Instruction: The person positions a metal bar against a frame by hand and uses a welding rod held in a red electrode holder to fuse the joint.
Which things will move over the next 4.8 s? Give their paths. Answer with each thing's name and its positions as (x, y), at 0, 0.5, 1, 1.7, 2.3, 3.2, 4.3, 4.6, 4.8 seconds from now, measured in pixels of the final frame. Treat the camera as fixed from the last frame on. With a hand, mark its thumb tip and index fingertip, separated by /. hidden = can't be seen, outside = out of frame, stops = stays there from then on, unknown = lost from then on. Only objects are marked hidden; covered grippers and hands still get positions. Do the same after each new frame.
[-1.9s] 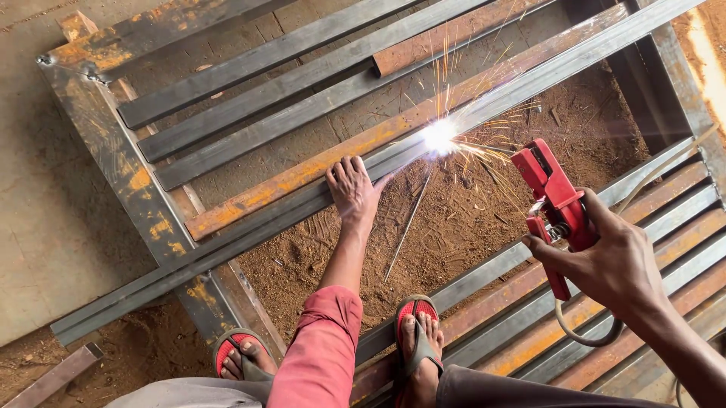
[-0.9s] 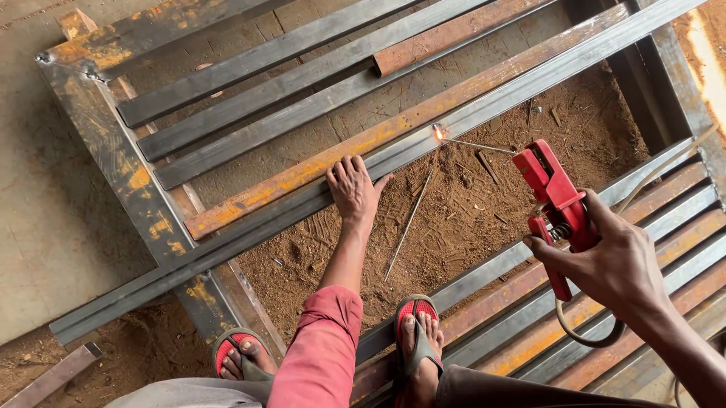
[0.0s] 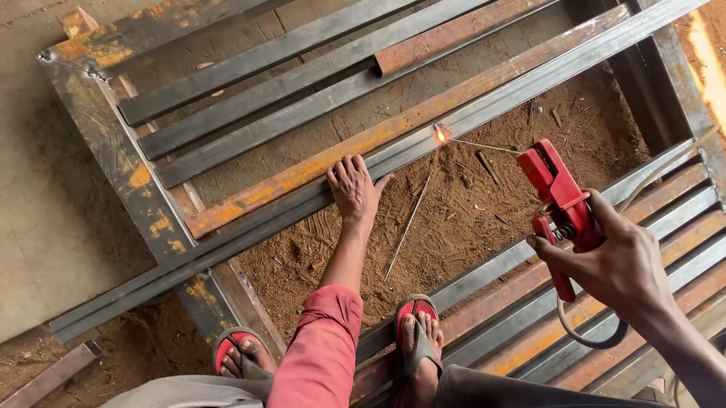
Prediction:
red electrode holder with welding rod: (563, 205) (560, 207) (559, 206) (582, 184) (585, 180) (568, 190) (547, 184) stops
left hand: (392, 175)/(354, 160) (394, 176)/(354, 160) (393, 175)/(353, 158) (388, 176)/(352, 148) (392, 177)/(352, 156) (388, 171)/(358, 161) (389, 161)/(364, 157) stops
right hand: (535, 246)/(571, 221) (533, 244)/(566, 223) (533, 247)/(568, 225) (549, 230)/(584, 193) (550, 227)/(586, 196) (535, 232)/(575, 202) (516, 226)/(552, 201) stops

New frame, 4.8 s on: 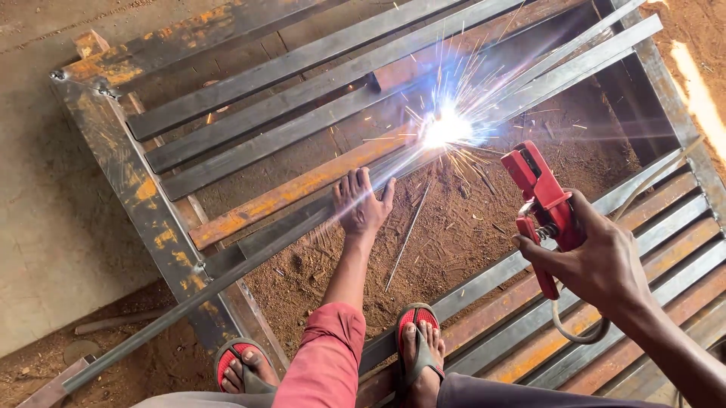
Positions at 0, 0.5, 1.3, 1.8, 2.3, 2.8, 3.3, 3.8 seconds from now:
red electrode holder with welding rod: (548, 205) (552, 206) (557, 202) (556, 205) (554, 206) (554, 206) (560, 199) (681, 312)
right hand: (520, 245)/(554, 219) (525, 247)/(558, 220) (530, 245)/(560, 213) (528, 247)/(562, 215) (527, 247)/(562, 219) (527, 246)/(559, 223) (532, 242)/(565, 212) (638, 324)/(660, 311)

